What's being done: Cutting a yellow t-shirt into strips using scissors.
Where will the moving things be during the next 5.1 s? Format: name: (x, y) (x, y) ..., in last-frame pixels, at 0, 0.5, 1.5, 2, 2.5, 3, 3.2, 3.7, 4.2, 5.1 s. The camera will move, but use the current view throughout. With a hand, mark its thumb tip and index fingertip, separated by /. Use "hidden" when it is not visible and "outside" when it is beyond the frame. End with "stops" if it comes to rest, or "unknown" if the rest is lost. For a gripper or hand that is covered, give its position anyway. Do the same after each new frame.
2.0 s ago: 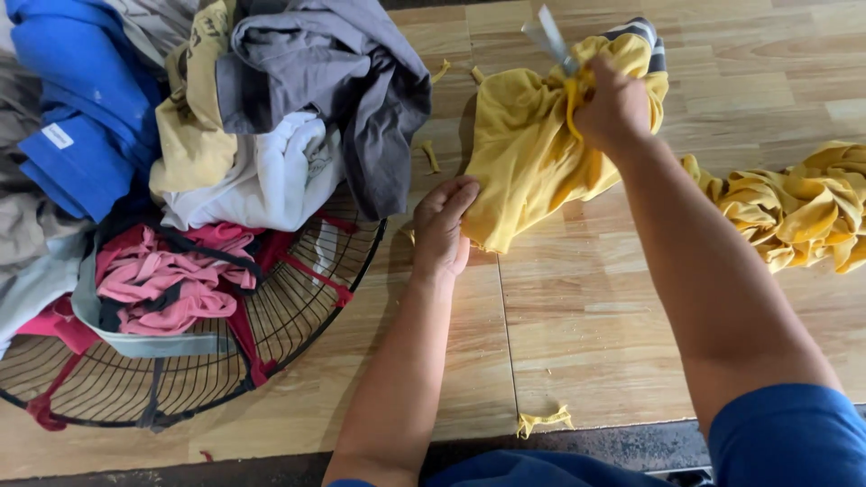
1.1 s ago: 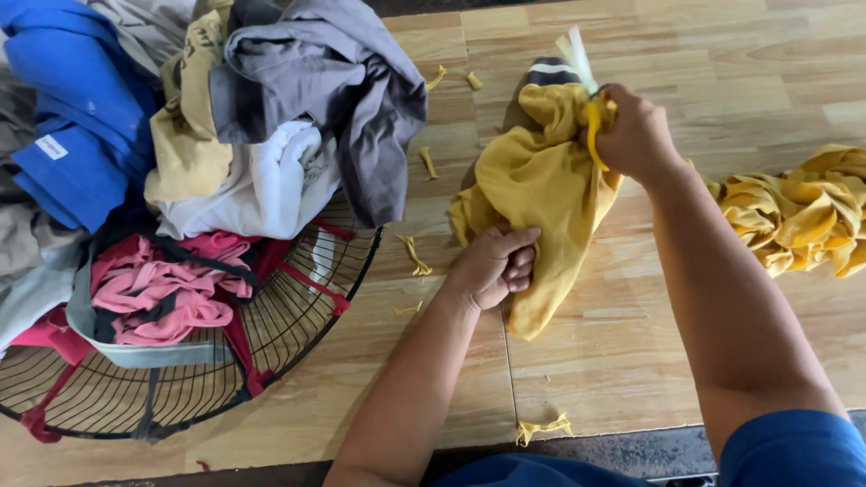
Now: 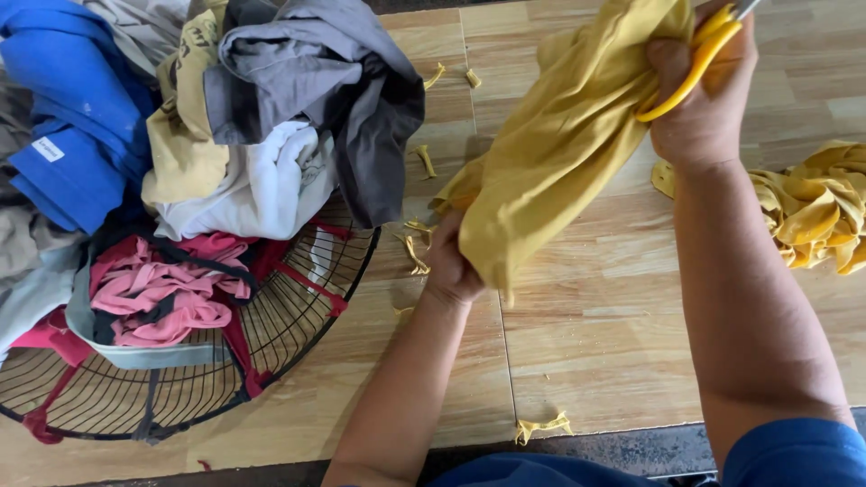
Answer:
yellow t-shirt: (568, 135) (563, 135) (565, 87) (587, 131) (593, 124) (598, 126) (591, 131) (585, 127) (587, 131) (584, 120)
yellow-handled scissors: (717, 34) (762, 46) (746, 42) (734, 109) (547, 215) (602, 224) (583, 235) (594, 215) (581, 219) (546, 271)
left hand: (469, 210)/(497, 194) (428, 184)/(458, 161) (449, 189)/(448, 152) (498, 206)/(484, 164) (474, 189)/(492, 152) (512, 204)/(567, 260) (487, 186)/(543, 222) (517, 231)/(510, 185) (527, 222)/(518, 204) (506, 206)/(496, 170)
right hand: (665, 52)/(687, 31) (734, 33)/(763, 14) (725, 35)/(740, 27) (727, 143)/(741, 125) (533, 237)/(542, 196) (564, 220)/(584, 188) (549, 257)/(553, 207) (564, 230)/(579, 187) (537, 246)/(562, 186) (530, 288)/(533, 298)

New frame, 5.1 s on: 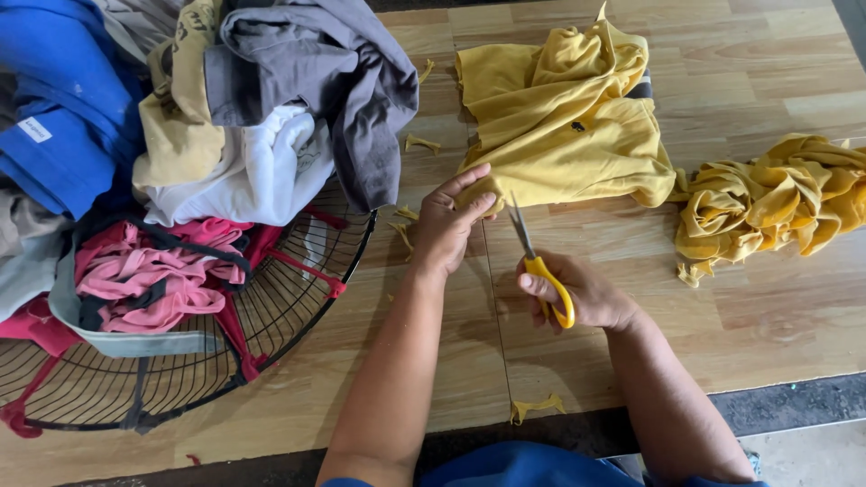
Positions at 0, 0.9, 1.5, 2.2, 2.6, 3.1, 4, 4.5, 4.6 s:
yellow-handled scissors: (533, 261) (527, 261) (528, 258) (526, 260) (524, 262) (524, 261) (527, 261) (545, 268) (549, 270)
left hand: (493, 199)/(482, 164) (500, 204)/(473, 157) (505, 209)/(465, 149) (501, 214)/(467, 154) (500, 218)/(458, 151) (509, 223)/(456, 139) (497, 210)/(461, 152) (460, 189)/(452, 186) (465, 189)/(459, 188)
right hand: (519, 277)/(520, 288) (510, 283)/(512, 286) (509, 281)/(513, 280) (509, 286)/(515, 287) (505, 285)/(515, 292) (505, 284)/(520, 296) (508, 278)/(525, 300) (526, 292)/(550, 307) (533, 295)/(557, 308)

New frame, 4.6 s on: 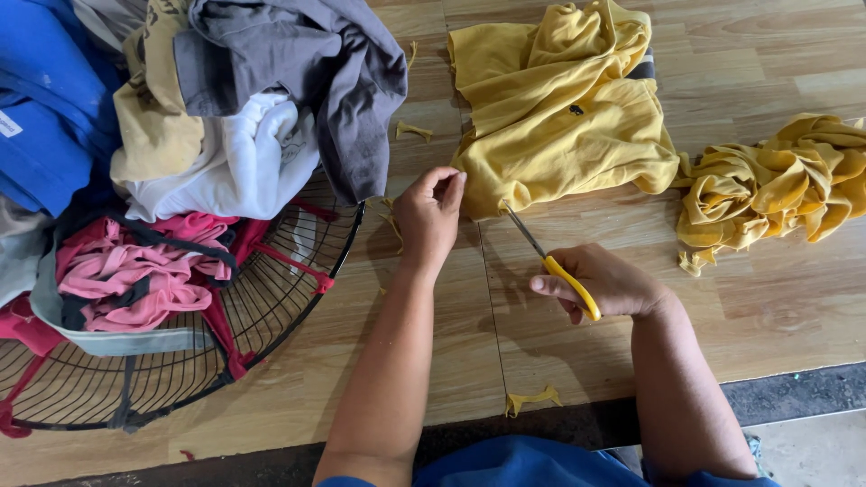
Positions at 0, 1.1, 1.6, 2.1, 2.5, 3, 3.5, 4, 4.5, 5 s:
yellow-handled scissors: (548, 261) (553, 262) (560, 253) (545, 268) (542, 266) (525, 247) (521, 247) (535, 241) (550, 253) (547, 255)
left hand: (462, 176)/(456, 175) (488, 185)/(469, 163) (517, 206)/(482, 153) (472, 169)/(446, 127) (468, 170)/(433, 124) (505, 208)/(457, 129) (488, 207)/(446, 125) (510, 220)/(486, 131) (516, 201)/(480, 131) (505, 195)/(469, 123)
right hand: (532, 287)/(556, 300) (539, 288)/(569, 310) (543, 275)/(569, 301) (534, 295)/(562, 313) (529, 288)/(553, 308) (506, 268)/(517, 287) (498, 265)/(512, 279) (507, 260)/(523, 265) (525, 271)/(537, 284) (525, 274)/(539, 286)

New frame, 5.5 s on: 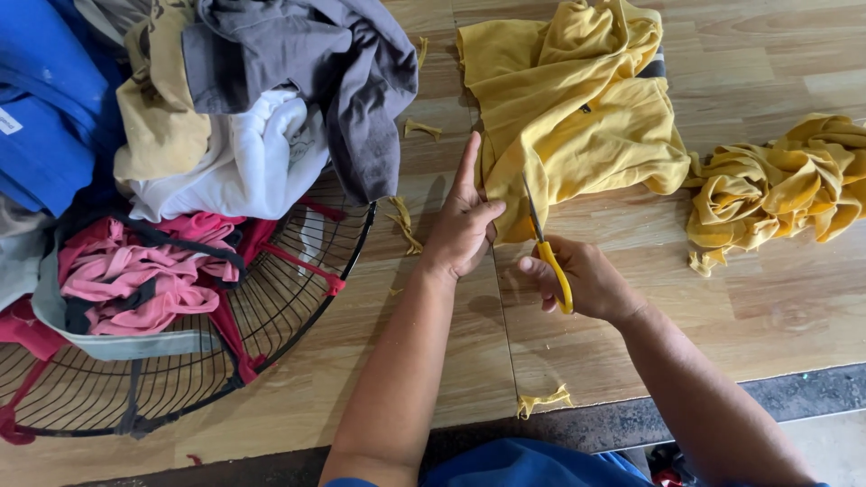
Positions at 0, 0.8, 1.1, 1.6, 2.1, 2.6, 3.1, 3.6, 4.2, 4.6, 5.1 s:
yellow-handled scissors: (543, 243) (543, 240) (544, 245) (546, 235) (558, 250) (555, 265) (553, 253) (555, 247) (560, 248) stops
left hand: (501, 214)/(480, 134) (504, 218)/(480, 137) (510, 200)/(465, 129) (513, 215)/(482, 137) (497, 180)/(493, 183) (531, 196)/(524, 187) (530, 186)/(521, 182) (535, 202)/(524, 177) (544, 214)/(533, 181) (539, 217)/(539, 199) (546, 211)/(542, 208)
right hand: (519, 262)/(534, 275) (521, 260)/(536, 269) (522, 263)/(536, 275) (526, 248)/(538, 265) (533, 267)/(550, 288) (533, 285)/(549, 302) (531, 272)/(545, 290) (533, 260)/(546, 280) (537, 262)/(555, 290) (542, 251)/(559, 286) (542, 254)/(560, 288)

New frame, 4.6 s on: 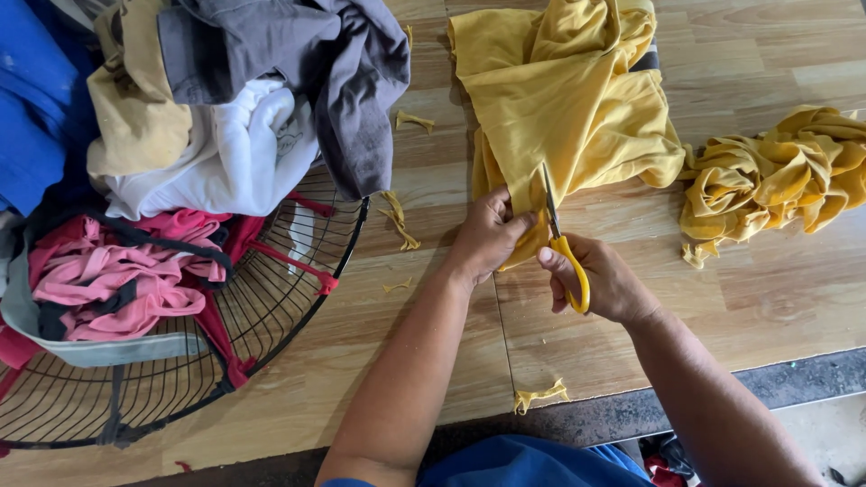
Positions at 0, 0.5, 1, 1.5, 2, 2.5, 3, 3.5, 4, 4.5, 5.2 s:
yellow t-shirt: (566, 101) (564, 102) (563, 106) (565, 110) (570, 107) (562, 109) (558, 110) (554, 115) stops
yellow-handled scissors: (558, 239) (557, 243) (562, 231) (563, 214) (563, 197) (562, 181) (560, 180) (558, 181) (568, 193) (551, 171) (544, 169)
left hand: (533, 215)/(532, 197) (540, 209)/(535, 205) (542, 222)/(540, 216) (559, 234)/(539, 235) (552, 240)/(551, 234) (547, 251)/(552, 246) (546, 267)/(554, 259) (547, 277)/(554, 265) (545, 278)/(550, 268) (548, 285)/(565, 266) (555, 290)/(560, 284)
right hand: (537, 249)/(553, 285) (536, 253)/(554, 287) (545, 240)/(556, 268) (553, 218)/(557, 250) (544, 205)/(556, 232) (546, 188)/(563, 224) (551, 193)/(570, 229) (547, 195)/(568, 229) (561, 205)/(577, 243) (541, 184)/(570, 224) (525, 187)/(560, 212)

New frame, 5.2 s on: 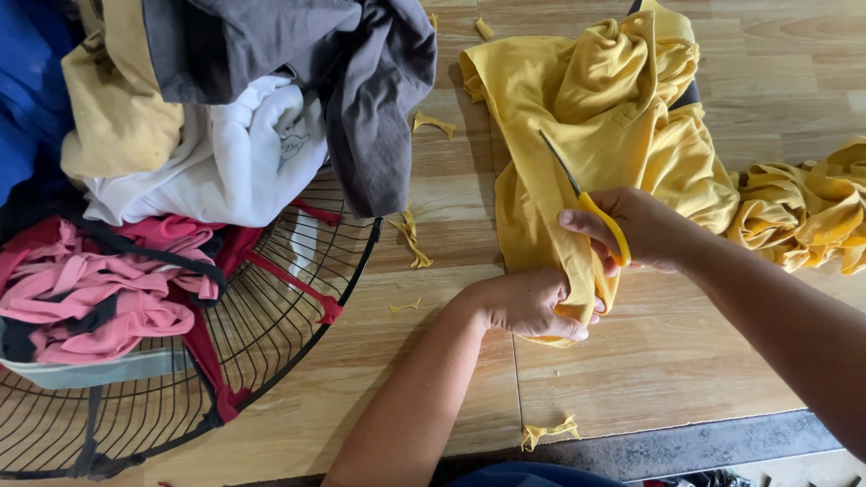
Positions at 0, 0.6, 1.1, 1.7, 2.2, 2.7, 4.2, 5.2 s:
yellow t-shirt: (602, 142) (595, 151) (587, 170) (578, 144) (542, 178) (582, 166) (571, 169) (566, 169)
yellow-handled scissors: (582, 198) (575, 258) (655, 79) (711, 168) (615, 145) (745, 91) (569, 290) (550, 280)
left hand: (586, 336)/(590, 325) (482, 167)/(465, 141) (553, 223)/(577, 225) (498, 196)/(512, 179) (467, 187)/(509, 173) (529, 222)/(532, 239) (464, 167)/(492, 172) (456, 178)/(462, 148)
right hand: (559, 216)/(595, 246) (561, 304)/(577, 295) (630, 112)/(674, 78) (688, 142)/(711, 132) (578, 153)/(629, 113) (704, 94)/(740, 76) (559, 329)/(569, 320) (535, 310)/(545, 311)

